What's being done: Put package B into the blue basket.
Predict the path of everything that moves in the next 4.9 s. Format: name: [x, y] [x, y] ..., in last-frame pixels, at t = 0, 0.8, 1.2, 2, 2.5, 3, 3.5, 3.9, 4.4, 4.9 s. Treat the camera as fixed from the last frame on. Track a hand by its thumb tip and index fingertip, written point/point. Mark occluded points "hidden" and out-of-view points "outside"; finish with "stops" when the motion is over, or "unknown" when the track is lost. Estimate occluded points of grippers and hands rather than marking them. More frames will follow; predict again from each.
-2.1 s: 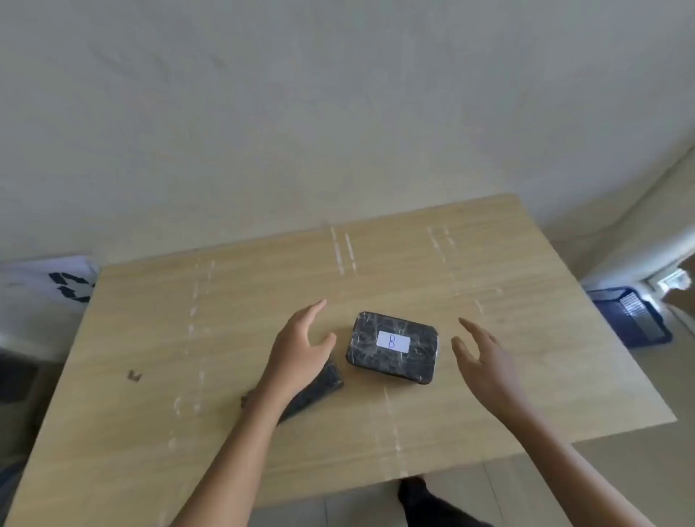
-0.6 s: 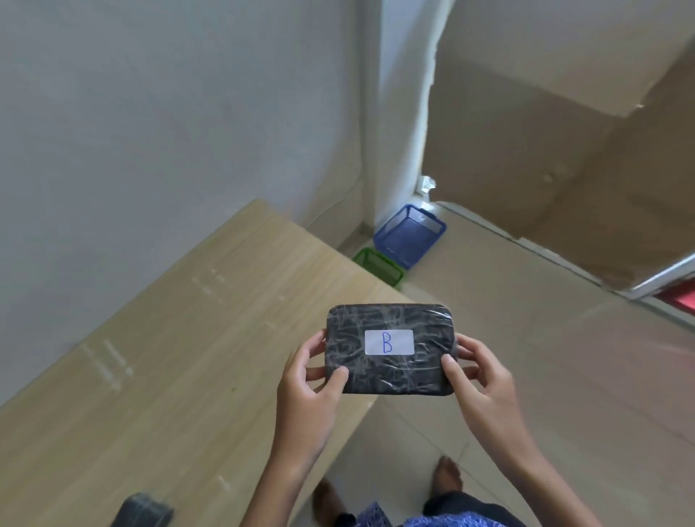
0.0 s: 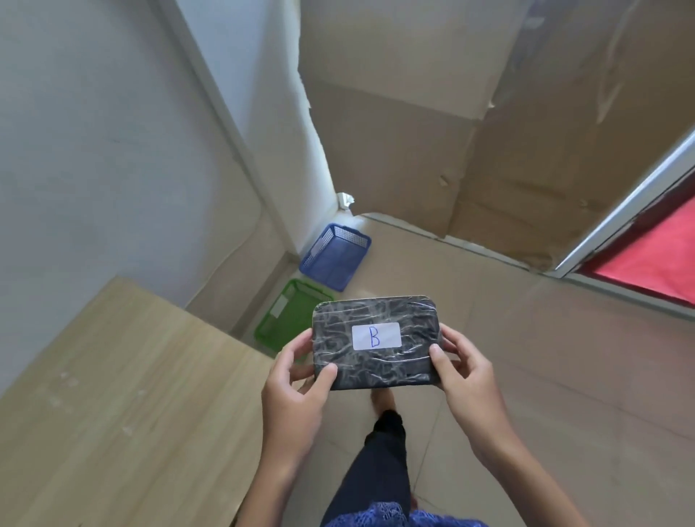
black wrapped package labeled B: [377, 342] [397, 173] [381, 159] [335, 215] [330, 252] [334, 257] stops
left hand: [331, 365]/[316, 331] [369, 196]/[353, 180] [371, 172]/[344, 175] [334, 228]/[319, 225] [330, 261]/[317, 262] [334, 265]/[320, 269] [336, 266]/[318, 269] [335, 263]/[317, 267] [340, 254]/[328, 253] [345, 219]/[326, 217]
right hand: [433, 347]/[428, 323] [434, 160]/[429, 150] [408, 144]/[400, 138] [351, 202]/[342, 195] [342, 242]/[338, 239] [346, 247]/[345, 248] [350, 249]/[346, 249] [347, 247]/[346, 245] [353, 234]/[344, 229] [356, 186]/[342, 185]

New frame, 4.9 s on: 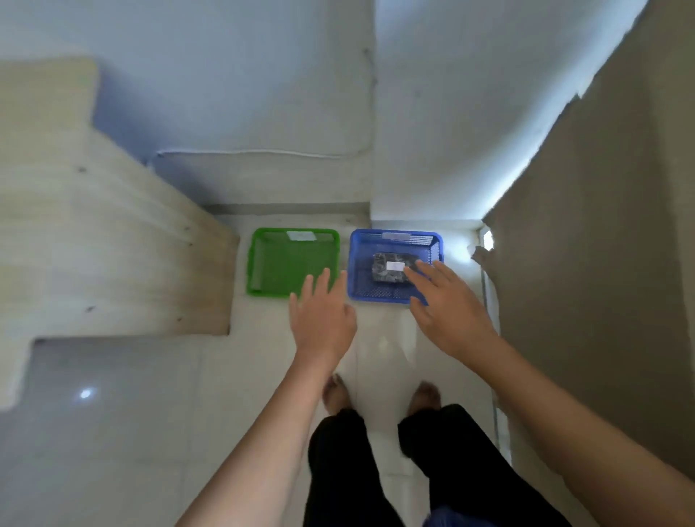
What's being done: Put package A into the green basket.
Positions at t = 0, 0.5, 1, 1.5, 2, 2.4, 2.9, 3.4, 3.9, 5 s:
long black package labeled A: hidden outside outside outside outside outside outside outside outside [249, 246]
left hand: [345, 307]/[341, 271] outside outside outside outside outside outside outside outside [201, 254]/[190, 236]
right hand: [415, 299]/[410, 268] [100, 415]/[83, 348] outside outside outside outside outside outside outside [286, 254]/[296, 228]

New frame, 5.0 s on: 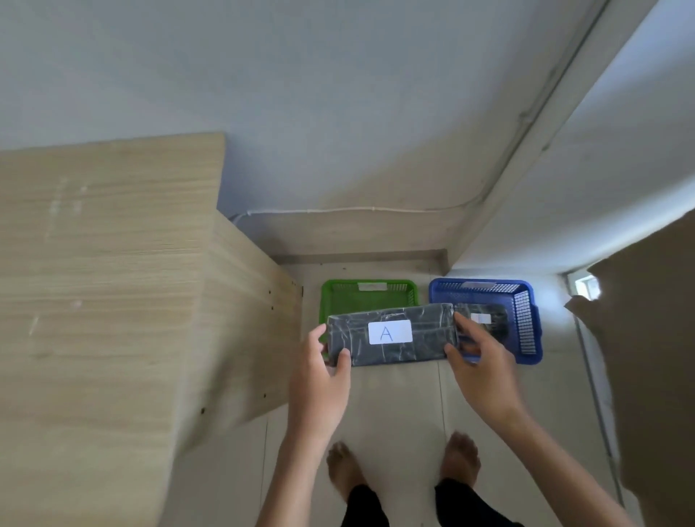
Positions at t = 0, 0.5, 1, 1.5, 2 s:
long black package labeled A: [391, 335] [376, 324] [369, 313] stops
left hand: [343, 349]/[324, 325] [350, 330]/[341, 317] [348, 322]/[343, 312] stops
right hand: [448, 349]/[452, 315] [406, 336]/[407, 318] [391, 325]/[393, 311] [388, 327]/[384, 316] [387, 326]/[385, 315]

